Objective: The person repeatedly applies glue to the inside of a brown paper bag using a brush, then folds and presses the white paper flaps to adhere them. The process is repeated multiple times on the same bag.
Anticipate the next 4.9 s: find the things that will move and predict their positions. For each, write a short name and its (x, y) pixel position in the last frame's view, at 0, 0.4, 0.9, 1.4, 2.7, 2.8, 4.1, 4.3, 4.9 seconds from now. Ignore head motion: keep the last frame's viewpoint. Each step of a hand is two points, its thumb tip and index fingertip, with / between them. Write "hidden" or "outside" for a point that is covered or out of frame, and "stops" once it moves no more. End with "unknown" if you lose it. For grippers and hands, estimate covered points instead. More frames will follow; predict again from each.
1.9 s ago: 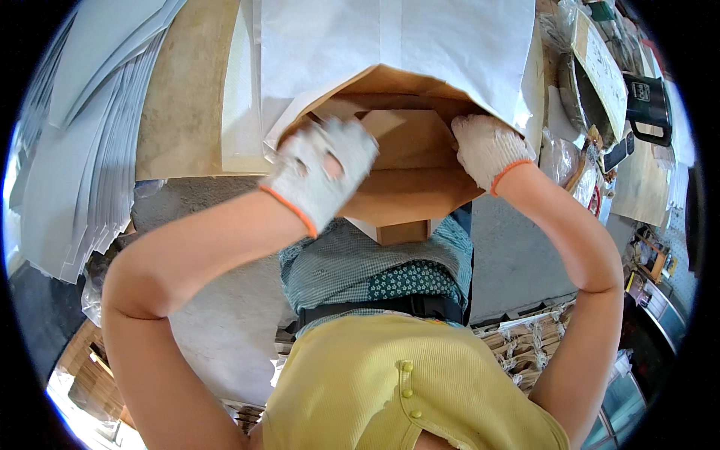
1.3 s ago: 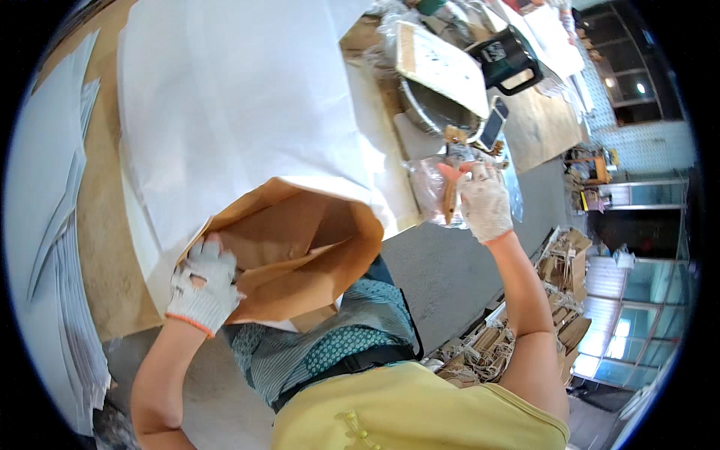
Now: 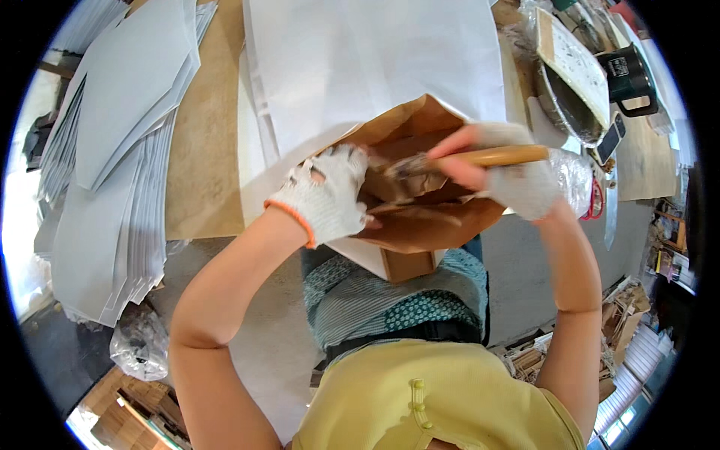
white paper bag with brown lining: (382, 96) (386, 100) (393, 101) (375, 91) (379, 98) (380, 97) (361, 92) (366, 91) (362, 98)
wooden-handled glue brush: (456, 166) (502, 162) (481, 189) (462, 85) (430, 161) (431, 162) (433, 195) (459, 160) (416, 122)
left hand: (370, 218)/(354, 155) (393, 178)/(376, 150) (379, 156)/(365, 148) (383, 137)/(388, 119) (333, 225)/(338, 210) (339, 227)/(345, 208) (365, 148)/(346, 144) (369, 146)/(351, 146) (382, 174)/(331, 126)
right hand: (460, 164)/(451, 155) (493, 159)/(495, 152) (464, 189)/(471, 187) (491, 91)/(475, 78) (449, 129)/(420, 139) (449, 130)/(420, 139) (431, 193)/(430, 180) (452, 152)/(440, 152) (434, 131)/(409, 117)

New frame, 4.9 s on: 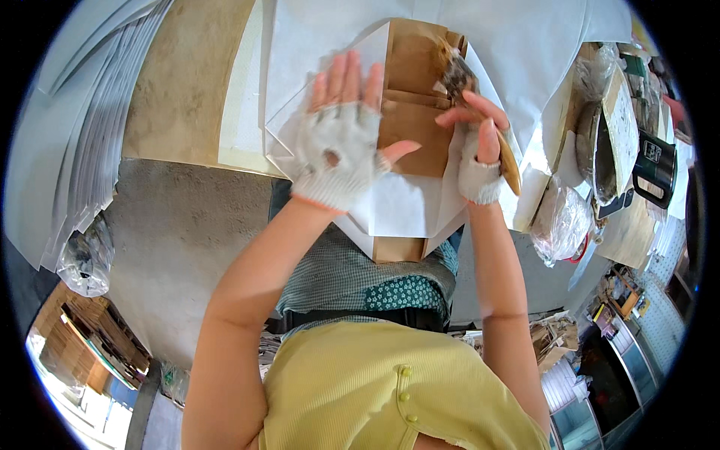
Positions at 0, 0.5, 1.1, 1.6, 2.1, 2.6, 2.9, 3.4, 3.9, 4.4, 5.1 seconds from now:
white paper bag with brown lining: (422, 51) (425, 42) (438, 37) (433, 48) (429, 46) (426, 41) (424, 34) (427, 28) (420, 40) (416, 55) (409, 69)
wooden-handled glue brush: (478, 107) (483, 110) (413, 218) (438, 226) (466, 234) (500, 144) (440, 98) (551, 122) (581, 221) stops
left hand: (406, 140)/(372, 65) (405, 137)/(378, 67) (376, 70)/(405, 16) (371, 54)/(379, 24) (372, 55)/(383, 19) (345, 134)/(359, 94) (346, 130)/(348, 98) (346, 128)/(351, 90) (333, 93)/(344, 55) (332, 160)/(357, 135) (367, 165)/(367, 150)
right hand: (488, 124)/(462, 94) (511, 140)/(478, 99) (421, 228)/(413, 217) (437, 227)/(442, 225) (438, 230)/(445, 231) (503, 122)/(488, 126) (447, 66)/(435, 86) (537, 145)/(548, 124) (510, 139)/(514, 115) (487, 160)/(485, 126) (461, 152)/(470, 150)

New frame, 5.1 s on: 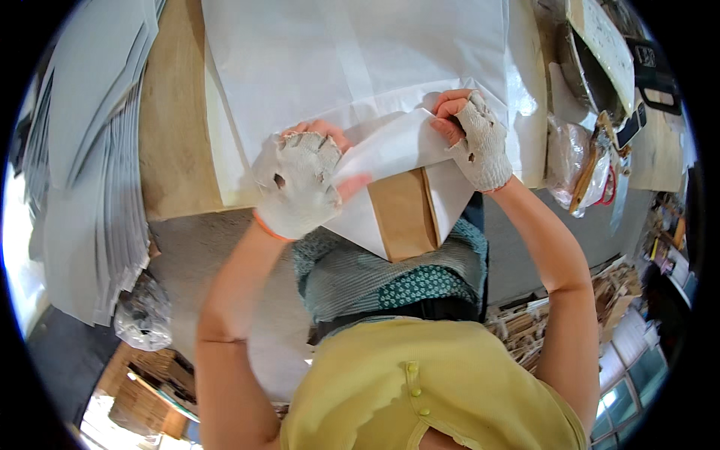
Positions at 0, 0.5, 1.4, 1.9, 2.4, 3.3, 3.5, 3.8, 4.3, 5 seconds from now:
white paper bag with brown lining: (358, 67) (353, 72) (362, 77) (363, 74) (360, 62) (79, 65) (96, 63) stops
white paper bag with brown lining: (399, 216) (399, 216) (399, 216) (399, 216) (399, 216) outside outside outside hidden outside
left hand: (347, 172)/(340, 159) (341, 143)/(328, 128) (347, 186)/(337, 141) (380, 198)/(368, 141) (320, 206)/(302, 157) (72, 137)/(76, 137) (126, 127)/(122, 134) (247, 1)/outside outside (300, 58)/(266, 70)
right hand: (437, 127)/(443, 122) (424, 125)/(435, 115) (399, 162)/(393, 119) (393, 182)/(388, 130) (480, 145)/(488, 105) (503, 125)/(500, 110) (525, 129)/(526, 113) (564, 30)/(562, 28) unknown

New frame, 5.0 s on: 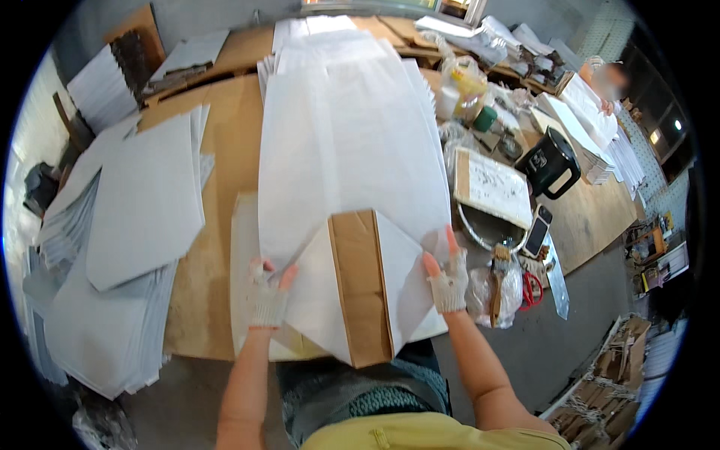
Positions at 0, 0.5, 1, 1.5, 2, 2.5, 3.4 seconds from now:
white paper bag with brown lining: (351, 191) (342, 253) (345, 260) (347, 255) (343, 254) (342, 255) (339, 264)
left hand: (292, 268)/(271, 272) (317, 311)/(311, 285) (333, 356)/(322, 313) (338, 296)/(318, 274) (313, 293)/(309, 269) (329, 303)/(322, 272) (342, 285)/(333, 285)
right hand: (432, 262)/(449, 235) (398, 294)/(389, 270) (391, 335)/(376, 300) (377, 303)/(380, 299) (333, 311)/(338, 300) (329, 327)/(330, 319) (379, 293)/(366, 281)

